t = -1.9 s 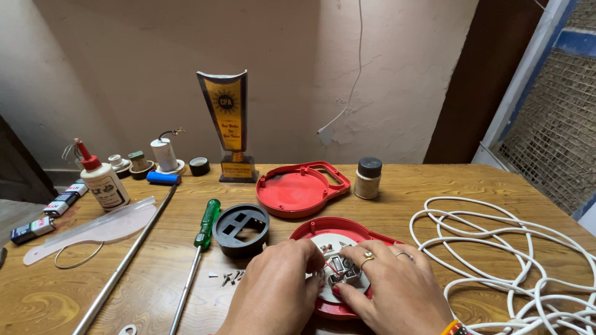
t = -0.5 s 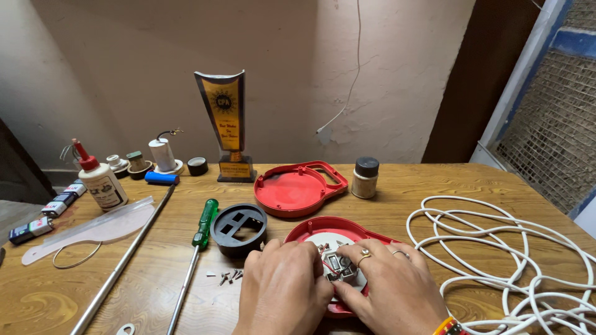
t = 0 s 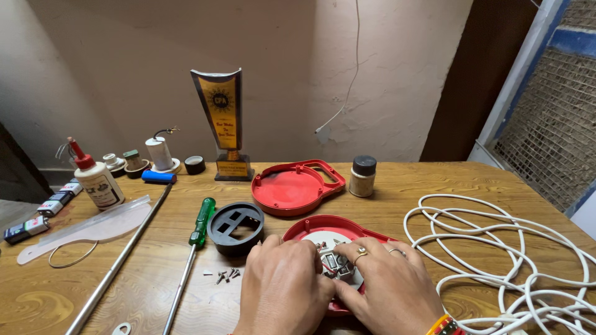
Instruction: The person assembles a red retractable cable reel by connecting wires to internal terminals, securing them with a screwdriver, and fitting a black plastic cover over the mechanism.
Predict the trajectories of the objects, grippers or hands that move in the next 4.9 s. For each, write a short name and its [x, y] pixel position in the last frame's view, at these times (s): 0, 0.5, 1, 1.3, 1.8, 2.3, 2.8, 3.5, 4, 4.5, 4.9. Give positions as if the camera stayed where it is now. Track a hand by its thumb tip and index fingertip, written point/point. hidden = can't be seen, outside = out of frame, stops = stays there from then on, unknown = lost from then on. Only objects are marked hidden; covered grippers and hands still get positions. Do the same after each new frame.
left hand: [323, 280]/[313, 267] [318, 284]/[306, 264] [317, 281]/[310, 269] [320, 284]/[311, 269] [318, 286]/[312, 265] [311, 284]/[311, 263] [312, 284]/[304, 264] [305, 280]/[304, 267] [298, 283]/[303, 269] [316, 285]/[302, 259] [311, 281]/[301, 270]
right hand: [339, 285]/[343, 250] [334, 284]/[343, 249] [337, 283]/[343, 251] [337, 285]/[343, 253] [336, 285]/[343, 251] [336, 283]/[343, 250] [329, 280]/[337, 245] [331, 281]/[337, 247] [334, 283]/[342, 246] stops

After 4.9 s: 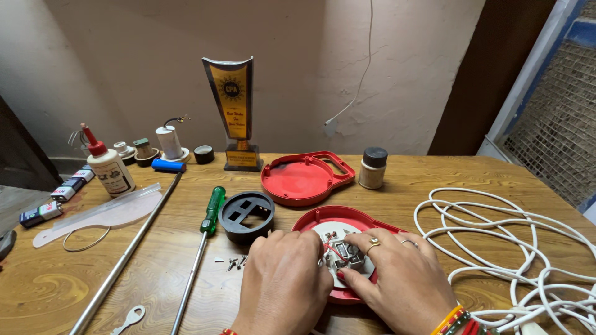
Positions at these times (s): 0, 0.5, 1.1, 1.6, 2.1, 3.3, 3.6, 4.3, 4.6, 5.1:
left hand: [322, 269]/[313, 258] [324, 265]/[313, 263] [327, 269]/[323, 257] [330, 266]/[319, 264] [328, 269]/[321, 269] [331, 265]/[327, 261] [326, 269]/[322, 245] [320, 268]/[317, 235] [322, 265]/[313, 235] [312, 261]/[312, 229]
right hand: [346, 273]/[352, 242] [345, 273]/[352, 241] [344, 273]/[351, 240] [345, 272]/[352, 240] [345, 271]/[351, 238] [347, 276]/[337, 244] [347, 276]/[336, 249] [351, 277]/[338, 245] [348, 272]/[342, 246] [335, 268]/[339, 248]

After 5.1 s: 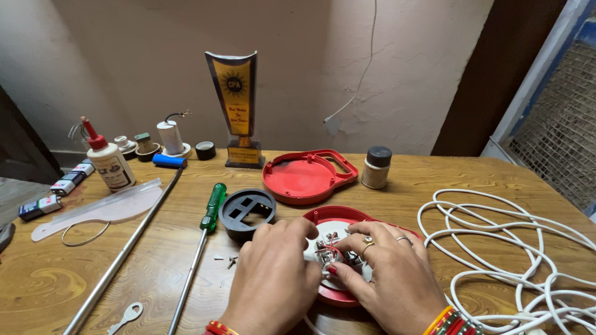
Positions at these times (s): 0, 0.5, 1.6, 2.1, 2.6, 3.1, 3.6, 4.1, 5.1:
left hand: [311, 261]/[312, 229] [315, 247]/[316, 235] [325, 257]/[328, 255] [326, 249]/[327, 245] [323, 246]/[323, 238] [324, 247]/[322, 241] stops

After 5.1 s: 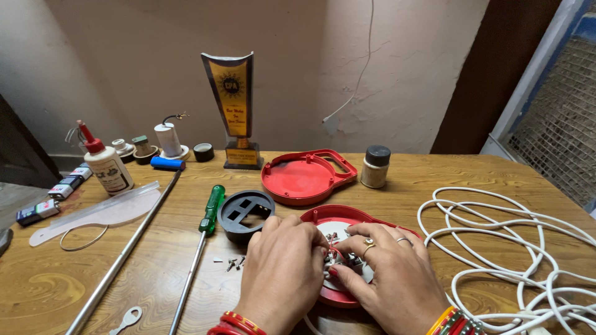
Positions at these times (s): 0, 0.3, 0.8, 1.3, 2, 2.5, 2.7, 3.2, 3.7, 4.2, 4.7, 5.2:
clear-handled tester screwdriver: hidden hidden hidden [272, 277] [260, 223] [286, 209] [289, 209] [291, 210] [286, 207] [287, 206] stops
left hand: [319, 250]/[319, 243] [322, 245]/[321, 239] [312, 236]/[316, 225] [265, 237]/[258, 232] [269, 212]/[253, 202] [295, 209]/[288, 200] [300, 209]/[290, 202] [303, 212]/[293, 201] [297, 206]/[288, 205] [300, 206]/[290, 197] [301, 205]/[292, 202] [304, 208]/[293, 197]
right hand: [341, 273]/[341, 247] [338, 272]/[342, 251] [337, 272]/[341, 251] [337, 271]/[340, 250] [340, 272]/[342, 247] [339, 273]/[341, 247] [338, 272]/[337, 241] [333, 271]/[329, 239] [342, 248]/[337, 237] [336, 255]/[334, 244] [339, 251]/[335, 235] [330, 254]/[329, 239]

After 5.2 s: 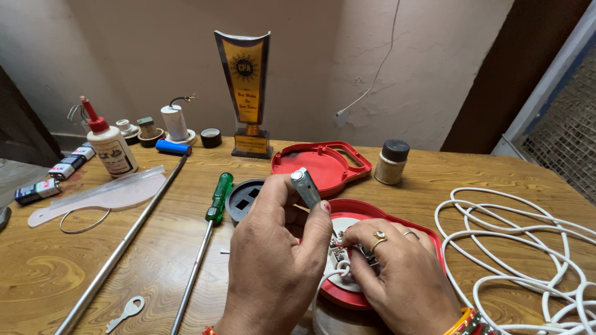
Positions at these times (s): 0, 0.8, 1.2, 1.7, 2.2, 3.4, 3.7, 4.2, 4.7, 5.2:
clear-handled tester screwdriver: [313, 199] [328, 209] [330, 209] [328, 210] [329, 216] [333, 217] [339, 220] stops
left hand: [325, 203]/[313, 191] [340, 219]/[325, 206] [340, 221]/[324, 208] [338, 220]/[326, 203] [341, 226]/[328, 212] [345, 228]/[330, 215] [358, 234]/[336, 219] [360, 235]/[337, 219] [355, 236]/[329, 224] [362, 235]/[335, 223]
right hand: [346, 253]/[345, 237] [349, 262]/[347, 244] [348, 264]/[340, 244] [352, 271]/[339, 255] [349, 273]/[339, 252] [349, 268]/[340, 250] stops

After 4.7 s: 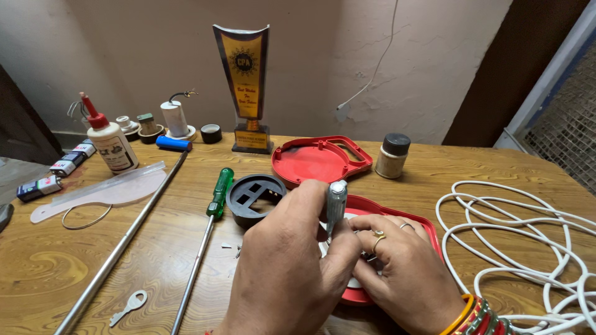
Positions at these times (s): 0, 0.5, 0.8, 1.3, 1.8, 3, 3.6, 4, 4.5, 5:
left hand: [353, 228]/[327, 217] [360, 227]/[333, 215] [359, 229]/[332, 216] [354, 226]/[327, 219] [349, 226]/[329, 210] [341, 227]/[322, 214] [337, 223]/[318, 217] [344, 225]/[325, 211] [347, 224]/[325, 214] [357, 227]/[330, 215]
right hand: [350, 263]/[342, 243] [350, 263]/[343, 242] [351, 264]/[343, 243] [349, 263]/[343, 242] [348, 263]/[339, 241] [345, 263]/[339, 247] [337, 261]/[331, 239] [346, 265]/[335, 248] stops

